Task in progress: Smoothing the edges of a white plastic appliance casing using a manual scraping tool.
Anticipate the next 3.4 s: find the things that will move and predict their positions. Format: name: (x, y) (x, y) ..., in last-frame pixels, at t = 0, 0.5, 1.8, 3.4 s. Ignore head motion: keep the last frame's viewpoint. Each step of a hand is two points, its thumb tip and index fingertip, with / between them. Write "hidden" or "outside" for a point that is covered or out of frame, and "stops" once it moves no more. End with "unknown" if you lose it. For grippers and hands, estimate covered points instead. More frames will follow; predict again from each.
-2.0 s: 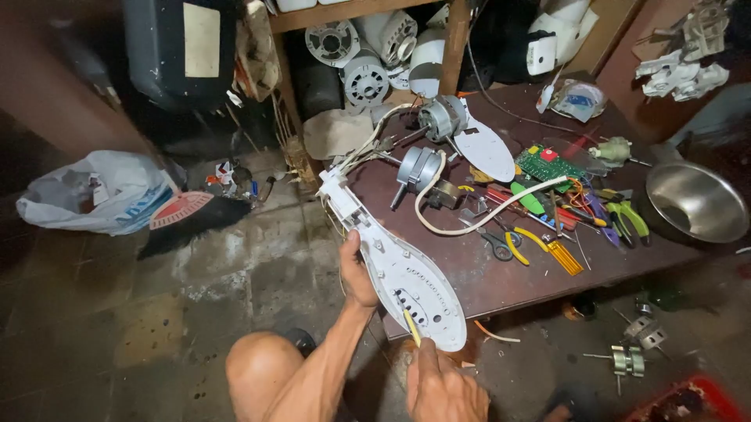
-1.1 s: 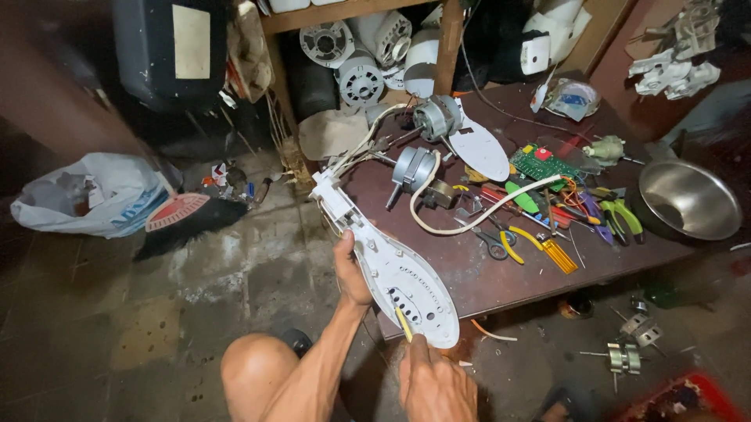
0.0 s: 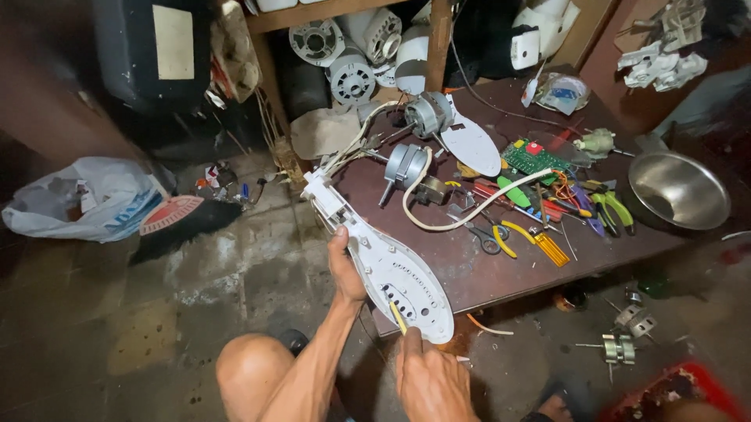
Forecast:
white plastic fan casing: (386, 265) (379, 254) (372, 248) (327, 282)
yellow utility knife: (399, 319) (415, 319) (496, 305) (465, 268)
left hand: (340, 230)/(370, 226) (328, 218)/(354, 218) (307, 199)/(355, 180) (364, 255)/(389, 247)
right hand: (403, 349)/(413, 337) (423, 355)/(429, 334) (456, 334)/(466, 309) (473, 283)/(478, 271)

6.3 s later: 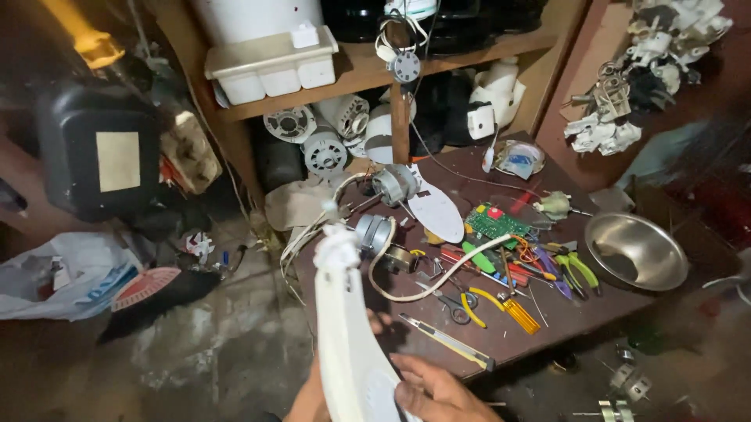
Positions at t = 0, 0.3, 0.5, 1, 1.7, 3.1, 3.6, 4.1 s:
white plastic fan casing: (356, 363) (386, 367) (400, 358) (346, 368) (311, 350) hidden (299, 325) (313, 325)
right hand: (399, 379)/(393, 356) (419, 356)/(409, 377) (386, 404)/(404, 362) (429, 375)/(426, 356) (524, 261)/(518, 252) (556, 300)/(562, 267) (578, 257)/(570, 242) (586, 237)/(569, 239)

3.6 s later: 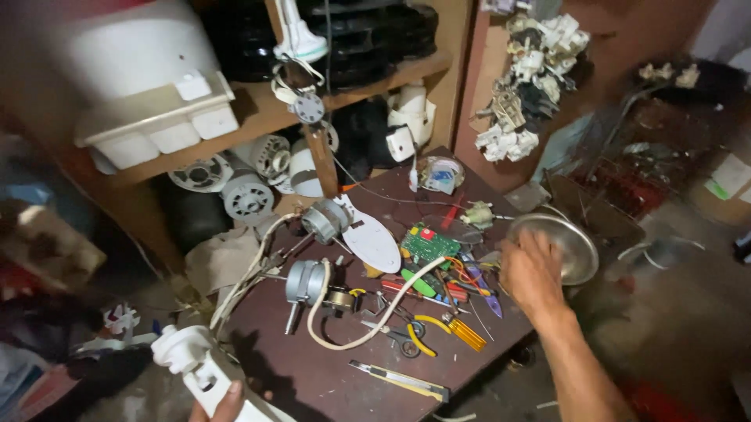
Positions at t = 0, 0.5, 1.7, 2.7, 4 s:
white plastic fan casing: (238, 404) (252, 403) (271, 389) (367, 387) (361, 389)
small flat gray scraper: hidden hidden (402, 373) (462, 320) (376, 403)
left hand: (237, 384)/(233, 373) (240, 366)/(238, 364) (172, 419)/(196, 370) outside/(316, 378) outside/(360, 389)
right hand: (510, 263)/(500, 250) (512, 244)/(499, 247) (407, 384)/(406, 347) (467, 321)/(461, 313) (383, 410)/(383, 393)

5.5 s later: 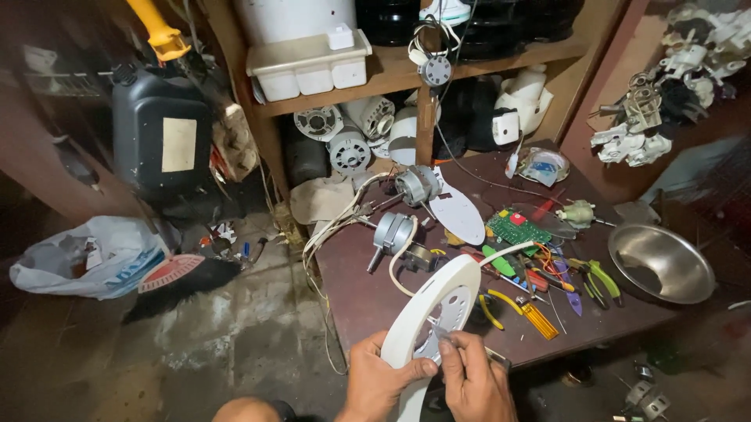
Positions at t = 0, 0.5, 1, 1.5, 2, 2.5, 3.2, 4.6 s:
small flat gray scraper: (441, 335) (434, 347) (434, 343) (426, 351) hidden hidden hidden hidden
left hand: (438, 361)/(418, 348) (422, 356)/(426, 330) (423, 349)/(412, 344) (436, 351)/(387, 366) (439, 356)/(397, 370) (433, 350)/(392, 372) (444, 349)/(392, 361) (439, 358)/(389, 380)
right hand: (446, 348)/(449, 339) (446, 351)/(451, 345) (442, 351)/(450, 343) (438, 360)/(440, 355) (443, 365)/(443, 367) (437, 367)/(438, 365) (442, 355)/(440, 360) (442, 365)/(444, 383)

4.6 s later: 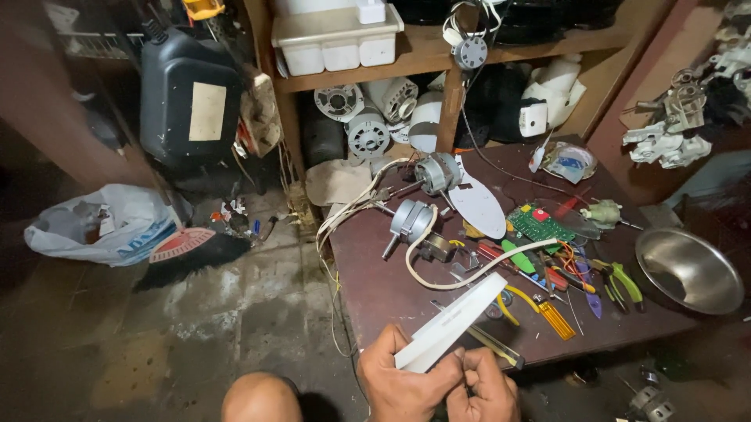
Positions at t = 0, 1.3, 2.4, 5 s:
white plastic fan casing: (448, 326) (447, 325) (433, 312) (392, 285)
small flat gray scraper: hidden hidden (445, 319) (542, 334)
left hand: (455, 351)/(404, 369) (444, 355)/(401, 370) (416, 314)/(412, 324) (371, 290)/(373, 301)
right hand: (457, 358)/(457, 375) (448, 375)/(460, 386) (451, 335)/(452, 322) (520, 332)/(516, 325)

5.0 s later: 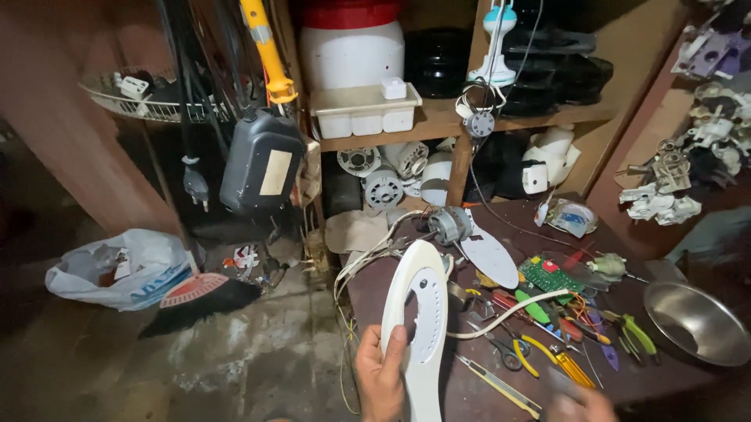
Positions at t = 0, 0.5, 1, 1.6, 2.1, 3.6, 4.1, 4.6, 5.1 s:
white plastic fan casing: (418, 328) (420, 325) (430, 323) (439, 326) (443, 331) (455, 330) (456, 327) stops
small flat gray scraper: (563, 384) (444, 348) (441, 345) (446, 346) (450, 351) (466, 346) (455, 355) (458, 345) (463, 340)
left hand: (399, 332)/(399, 344) (429, 346)/(406, 346) (452, 350)/(418, 349) (457, 351)/(419, 361) (457, 351)/(422, 369) (460, 352)/(426, 369) (470, 355)/(431, 357) (472, 348)/(434, 353) (470, 344)/(436, 359)
right hand: (541, 382)/(536, 376) (452, 361)/(445, 353) (455, 363)/(455, 365) (462, 357)/(456, 359) (467, 363)/(454, 369) (467, 379)/(461, 362) (471, 379)/(469, 368) (473, 373)/(473, 370) (475, 371)/(468, 363)

